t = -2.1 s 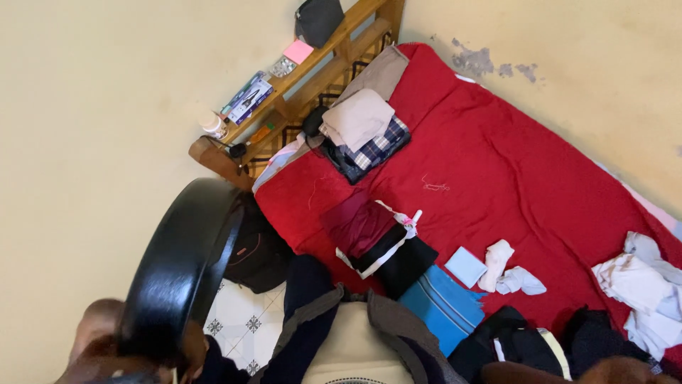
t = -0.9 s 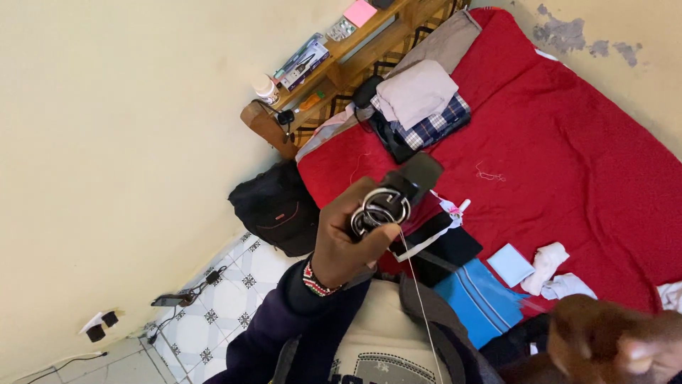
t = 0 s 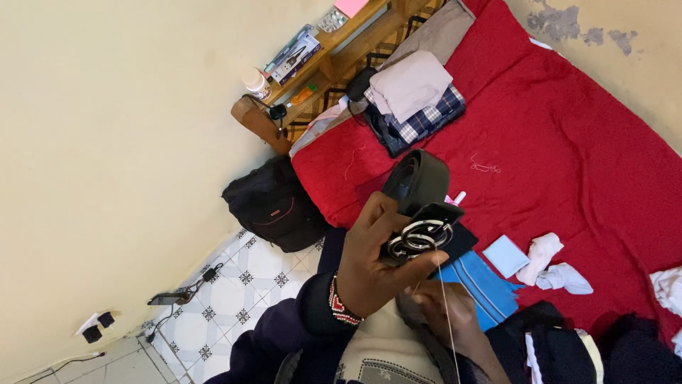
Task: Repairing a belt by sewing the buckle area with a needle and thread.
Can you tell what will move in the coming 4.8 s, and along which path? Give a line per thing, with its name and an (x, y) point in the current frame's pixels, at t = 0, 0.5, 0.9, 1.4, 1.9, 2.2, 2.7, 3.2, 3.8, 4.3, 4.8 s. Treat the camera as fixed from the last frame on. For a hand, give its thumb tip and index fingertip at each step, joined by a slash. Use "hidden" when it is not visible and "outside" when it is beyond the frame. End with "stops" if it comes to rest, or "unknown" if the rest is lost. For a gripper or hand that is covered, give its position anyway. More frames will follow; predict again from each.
coiled black belt with silver buckle: (419, 208) (395, 193) (419, 212) (427, 233) (437, 260) (438, 266) (440, 285) (427, 270) (410, 307) stops
white thread: (443, 288) (431, 303) (383, 248) (410, 236) (393, 245) (391, 248) (408, 260) (399, 273) (405, 296) (410, 294) (406, 317)
left hand: (443, 262)/(423, 229) (430, 260)/(410, 230) (375, 222)/(402, 236) (394, 230)/(417, 239) (415, 239)/(434, 223) (418, 241)/(437, 243) (426, 277)/(430, 275) (425, 285)/(418, 274) (406, 282)/(402, 291) (411, 273)/(416, 283) (405, 266)/(407, 295)
right hand: (417, 293)/(419, 286) (413, 308)/(414, 296) (407, 297)/(402, 287) (443, 278)/(439, 284) (419, 278)/(414, 278) (422, 278)/(413, 279) (422, 243)/(404, 242) (426, 297)/(417, 274) (420, 299)/(415, 297) (420, 307)/(415, 310) (433, 290)/(434, 295)

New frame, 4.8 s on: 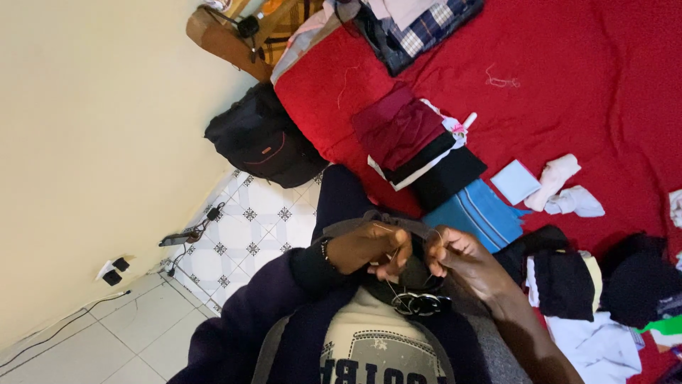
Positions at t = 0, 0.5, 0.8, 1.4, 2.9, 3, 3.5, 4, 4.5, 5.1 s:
coiled black belt with silver buckle: (410, 279) (409, 282) (407, 281) (409, 279) (400, 282) (403, 282) (404, 237) (408, 269) stops
white thread: (403, 283) (404, 246) (410, 258) (412, 277) (436, 258) (431, 256) (392, 257) (401, 276) (408, 275) (408, 276)
left hand: (401, 234)/(404, 263) (399, 231)/(401, 271) (401, 229)/(413, 265) (404, 274)/(399, 260) (408, 272)/(425, 270) (411, 278)/(420, 272) (400, 275)/(414, 268) (419, 278)/(411, 262) (420, 275)/(405, 258) (419, 278)/(400, 261)
right hand: (435, 251)/(436, 256) (429, 256)/(428, 257) (448, 259)/(445, 263) (450, 257)/(447, 259) (461, 296)/(445, 299) (481, 307)/(459, 313) (393, 298)/(390, 293) (446, 259)/(440, 250) (427, 286)/(418, 265) (424, 276)/(417, 269)

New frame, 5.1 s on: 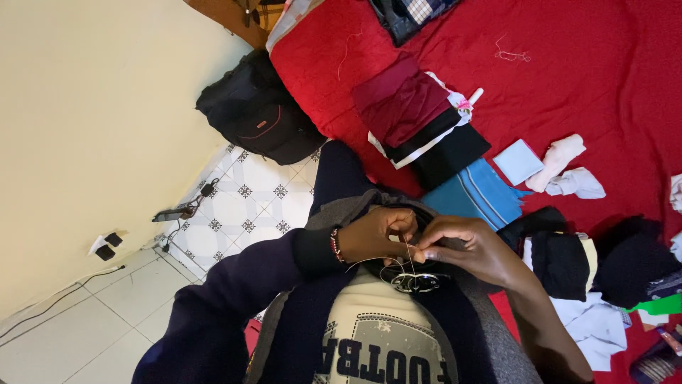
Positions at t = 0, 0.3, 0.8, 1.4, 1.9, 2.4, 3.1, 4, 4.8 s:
coiled black belt with silver buckle: (410, 254) (411, 252) (408, 249) (411, 255) (409, 243) (410, 244) (402, 237) (399, 226) (397, 228)
white thread: (408, 256) (412, 252) (427, 246) (448, 273) (421, 264) (438, 268) (424, 267) (408, 256) (405, 237)
left hand: (420, 259)/(401, 241) (419, 260)/(407, 242) (413, 236)/(422, 246) (410, 224)/(412, 250) (405, 244)/(387, 252) (421, 257)/(411, 257) (410, 259)/(391, 260) (402, 263)/(382, 248) (417, 285)/(384, 264)
right hand: (425, 257)/(418, 250) (439, 246)/(431, 245) (482, 238)/(476, 243) (510, 283)/(511, 284) (470, 271)/(467, 272) (452, 255)/(445, 250) (440, 280)/(447, 275) (424, 282)/(428, 275) (403, 210)/(400, 211)

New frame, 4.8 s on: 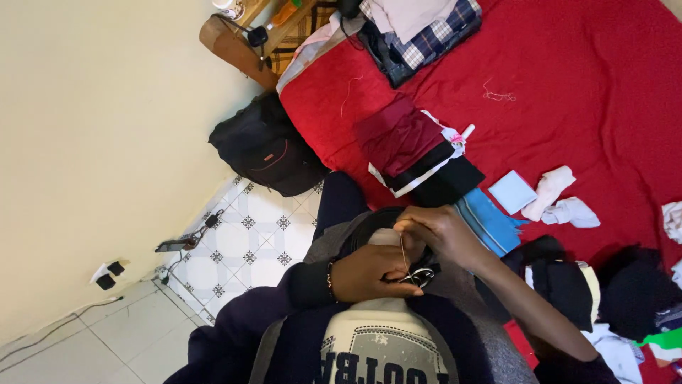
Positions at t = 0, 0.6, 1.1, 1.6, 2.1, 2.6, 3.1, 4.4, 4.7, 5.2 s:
coiled black belt with silver buckle: (396, 245) (399, 247) (393, 239) (388, 239) (382, 241) (381, 237) (389, 230) (409, 234) (414, 228) (421, 225)
white thread: (404, 254) (405, 248) (422, 249) (407, 249) (397, 240) (427, 280) (416, 263) (418, 240) (423, 228) (428, 221)
left hand: (416, 300)/(385, 281) (407, 270)/(388, 272) (405, 271)/(388, 277) (390, 263)/(386, 277) (386, 269)/(384, 282) (389, 287)/(367, 274) (390, 268)/(357, 262) (411, 262)/(406, 254) (412, 250)/(405, 248) (413, 246)/(413, 236)
right hand: (401, 228)/(399, 230) (404, 223)/(400, 223) (435, 234)/(428, 229) (391, 241)/(388, 240) (412, 261)/(407, 264) (470, 292)/(451, 290) (441, 284)/(434, 285) (416, 231)/(410, 222) (434, 210)/(425, 212) (439, 206)/(427, 213)

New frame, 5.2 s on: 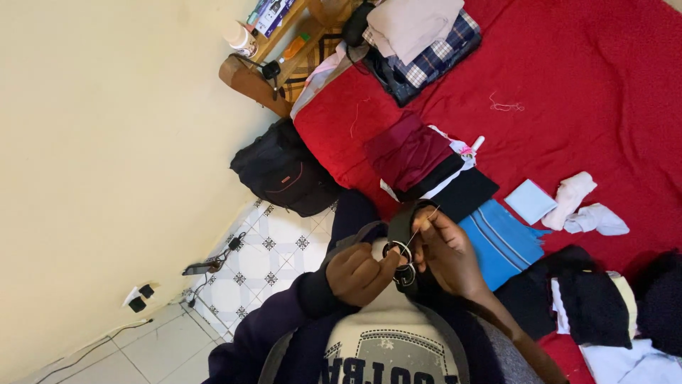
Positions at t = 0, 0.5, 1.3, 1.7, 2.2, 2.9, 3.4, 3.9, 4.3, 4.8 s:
coiled black belt with silver buckle: (405, 241) (407, 245) (400, 225) (399, 227) (400, 228) (412, 239) (414, 241) (413, 243) (405, 244) (408, 245)
white thread: (413, 237) (414, 245) (397, 255) (401, 251) (402, 255) (417, 259) (417, 260) (416, 263) (416, 255) (417, 252)
left hand: (399, 262)/(396, 252) (396, 269)/(394, 264) (387, 261)/(385, 263) (385, 257)/(383, 259) (388, 260)/(386, 262) (402, 266)/(395, 268) (401, 261)/(375, 265) (398, 262)/(369, 266) (395, 255)/(370, 263) (387, 252)/(372, 257)
right hand: (426, 222)/(415, 229) (430, 226)/(426, 216) (404, 269)/(405, 258) (413, 269)/(416, 260) (404, 276)/(410, 266) (454, 231)/(451, 239) (450, 228)/(451, 233) (451, 228)/(450, 234) (464, 228)/(460, 233) (464, 221)/(459, 225)

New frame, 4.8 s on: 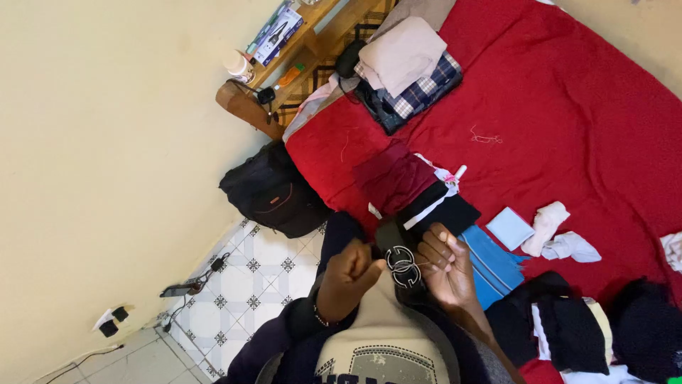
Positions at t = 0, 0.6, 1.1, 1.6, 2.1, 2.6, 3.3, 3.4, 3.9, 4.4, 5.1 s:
coiled black belt with silver buckle: (401, 259) (392, 262) (393, 260) (397, 261) (400, 254) (419, 262) (406, 232) (403, 220) (407, 219) (393, 222) (392, 219)
white thread: (409, 266) (398, 267) (399, 252) hidden hidden hidden hidden hidden hidden hidden hidden
left hand: (381, 266)/(366, 271) (372, 268)/(361, 271) (372, 253)/(371, 265) (375, 246)/(379, 256) (383, 248)/(392, 256) (402, 269)/(393, 272) (404, 240)/(399, 249) (406, 228)/(403, 236) (415, 217)/(413, 223) (408, 228)/(409, 234) (398, 215)/(401, 222)
right hand: (452, 236)/(447, 240) (435, 239)/(432, 242) (436, 234)/(432, 238) (409, 246)/(396, 247) (405, 254)/(389, 256) (425, 288)/(422, 274) (419, 256)/(416, 242) (424, 236)/(418, 222) (427, 218)/(427, 216) (411, 225)/(415, 223) (408, 221)/(411, 219)

